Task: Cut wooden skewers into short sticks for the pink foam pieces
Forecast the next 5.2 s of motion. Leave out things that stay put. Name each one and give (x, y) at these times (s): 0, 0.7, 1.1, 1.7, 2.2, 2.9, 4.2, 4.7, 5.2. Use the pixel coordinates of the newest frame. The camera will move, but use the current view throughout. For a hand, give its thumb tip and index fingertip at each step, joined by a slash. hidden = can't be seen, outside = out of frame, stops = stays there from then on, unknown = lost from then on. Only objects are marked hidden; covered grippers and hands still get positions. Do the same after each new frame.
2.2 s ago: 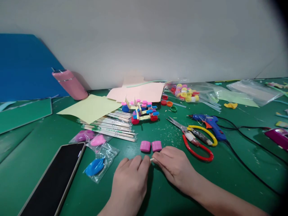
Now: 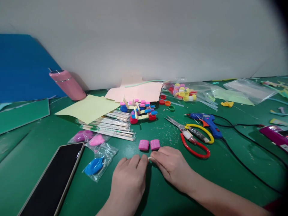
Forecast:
scissors with red and yellow handles: (189, 133) (189, 133) (189, 133) (189, 133) (189, 133) (189, 133) (196, 131) (176, 167) (174, 174)
longer wooden skewer: (148, 159) (147, 156) (150, 158) (150, 163) (134, 145) (116, 171) stops
short wooden stick: hidden hidden hidden (162, 164) (168, 147) (156, 164) (148, 158) (140, 153) (142, 158)
left hand: (142, 163)/(147, 159) (145, 160)/(147, 159) (148, 161)/(149, 163) (147, 165)/(151, 167) (136, 149)/(139, 147) (155, 168)/(159, 174) (149, 159)/(153, 163) (140, 157)/(146, 159) (141, 162)/(149, 158)
right hand: (153, 159)/(151, 160) (155, 158)/(151, 156) (158, 157)/(155, 162) (162, 158)/(161, 173) (166, 141)/(166, 149) (156, 168)/(150, 167) (199, 145)/(196, 135) (172, 182)/(174, 156) (172, 194)/(171, 166)

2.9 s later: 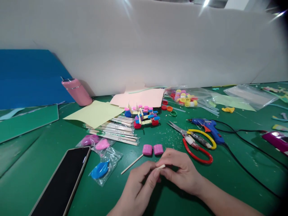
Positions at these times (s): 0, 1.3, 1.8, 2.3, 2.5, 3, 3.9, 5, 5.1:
scissors with red and yellow handles: (191, 139) (198, 137) (179, 173) (177, 180) (178, 181) (180, 182) (186, 181) (184, 185) (184, 185)
short wooden stick: (161, 167) (152, 161) (145, 157) (147, 161) (148, 161) (150, 162) (151, 165) stops
left hand: (159, 172)/(164, 178) (153, 163)/(158, 167) (145, 161)/(151, 163) (146, 166)/(153, 162) (148, 166)/(155, 163) (150, 168)/(157, 168) (150, 165)/(156, 172) (152, 168)/(157, 178) (152, 169)/(157, 179)
right hand: (160, 172)/(155, 170) (202, 150)/(199, 140) (176, 187)/(177, 160) (177, 199)/(174, 170) (178, 199)/(175, 171) (179, 200)/(177, 178) (179, 194)/(185, 186) (179, 201)/(185, 187) (178, 203)/(185, 189)

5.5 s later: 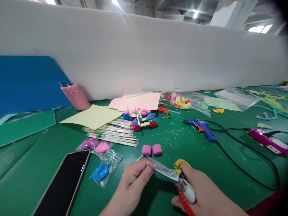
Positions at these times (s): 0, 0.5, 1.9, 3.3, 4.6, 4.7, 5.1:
scissors with red and yellow handles: (183, 184) (187, 175) (188, 147) stops
longer wooden skewer: (140, 158) (140, 158) (141, 158) (152, 159) (151, 160) (151, 160) (149, 158)
short wooden stick: (153, 166) (153, 163) hidden (153, 160) (153, 158) (153, 158) (151, 165)
left hand: (152, 168)/(157, 178) (151, 163)/(156, 175) (139, 160)/(139, 165) (154, 160)/(159, 169) (157, 161)/(160, 170) (156, 160)/(159, 169) (151, 157)/(156, 166)
right hand: (177, 201)/(183, 186) (178, 188)/(183, 180) (177, 155)/(175, 146) (154, 163)/(149, 157) (155, 159)/(153, 161) (155, 160)/(153, 161) (165, 151)/(161, 150)

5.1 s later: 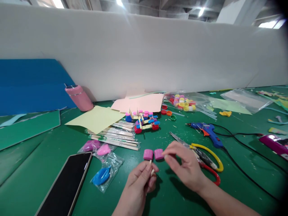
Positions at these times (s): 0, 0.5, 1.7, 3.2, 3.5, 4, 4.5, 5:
scissors with red and yellow handles: (195, 152) (192, 152) (188, 188) (191, 195) (190, 194) (191, 194) (192, 196) (194, 184)
longer wooden skewer: (151, 165) (149, 170) (153, 190) (156, 199) (155, 200) (155, 197) (155, 200) (160, 214)
left hand: (153, 163)/(157, 173) (151, 161)/(156, 168) (156, 176)/(159, 188) (159, 183)/(158, 205) (159, 182)/(158, 203) (157, 182)/(158, 201) (158, 183)/(158, 203) (164, 190)/(171, 197)
right hand: (167, 158)/(163, 157) (203, 164)/(198, 149) outside/(182, 170) (189, 215)/(192, 199) (187, 210)/(192, 197) (191, 213)/(192, 194) outside/(194, 201) (188, 198)/(194, 189)

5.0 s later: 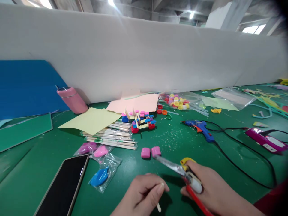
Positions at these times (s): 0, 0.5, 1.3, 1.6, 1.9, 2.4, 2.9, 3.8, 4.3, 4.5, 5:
scissors with red and yellow handles: (189, 177) (190, 144) stops
longer wooden skewer: (158, 206) (154, 166) (148, 161) (150, 161) (150, 162) (151, 162) (152, 166) (154, 167) (154, 166) stops
short wooden stick: hidden (158, 169) (152, 159) (152, 160) (151, 157) (152, 158) (153, 158) (157, 157) stops
left hand: (162, 184)/(168, 189) (159, 170)/(163, 174) (154, 162)/(157, 174) (155, 163)/(157, 172) (155, 164)/(157, 175) (157, 165)/(159, 176) (158, 165)/(161, 179) (156, 165)/(162, 167) (156, 166)/(162, 171) stops
right hand: (184, 190)/(190, 182) (193, 150)/(195, 141) (151, 155)/(151, 161) (152, 158)/(152, 161) (152, 162)/(151, 162) (151, 164)/(151, 162) (151, 163)/(152, 164) (155, 148)/(158, 154) stops

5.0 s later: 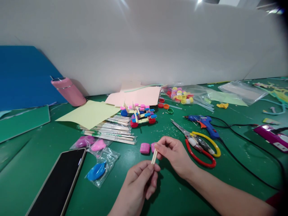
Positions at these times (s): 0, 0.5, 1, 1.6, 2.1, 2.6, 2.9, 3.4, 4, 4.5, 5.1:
scissors with red and yellow handles: (192, 140) (192, 140) (192, 140) (192, 141) (200, 147) (180, 170) (180, 174) (180, 178) (182, 180) (183, 184) (179, 180)
longer wooden skewer: (153, 162) (152, 160) (146, 151) (143, 152) (141, 150) (148, 157) (151, 160) (153, 163) (155, 164) (156, 167) (153, 160)
short wooden stick: (155, 157) (155, 156) (164, 163) (156, 159) stops
left hand: (155, 163)/(161, 171) (155, 163)/(159, 172) (148, 157)/(152, 163) (145, 155)/(149, 163) (144, 154)/(149, 158) (149, 161)/(154, 170) (150, 166)/(156, 173) (152, 168)/(160, 178) (153, 169)/(161, 179) (155, 174)/(159, 187) (150, 168)/(153, 175)
right hand: (154, 144)/(157, 151) (156, 141)/(158, 149) (159, 149)/(165, 157) (204, 153)/(200, 139) (203, 156)/(198, 142) (187, 188)/(178, 155) (186, 193)/(177, 157) (182, 191)/(177, 168) (185, 193)/(182, 181) (184, 192)/(180, 179) (180, 188)/(177, 177)

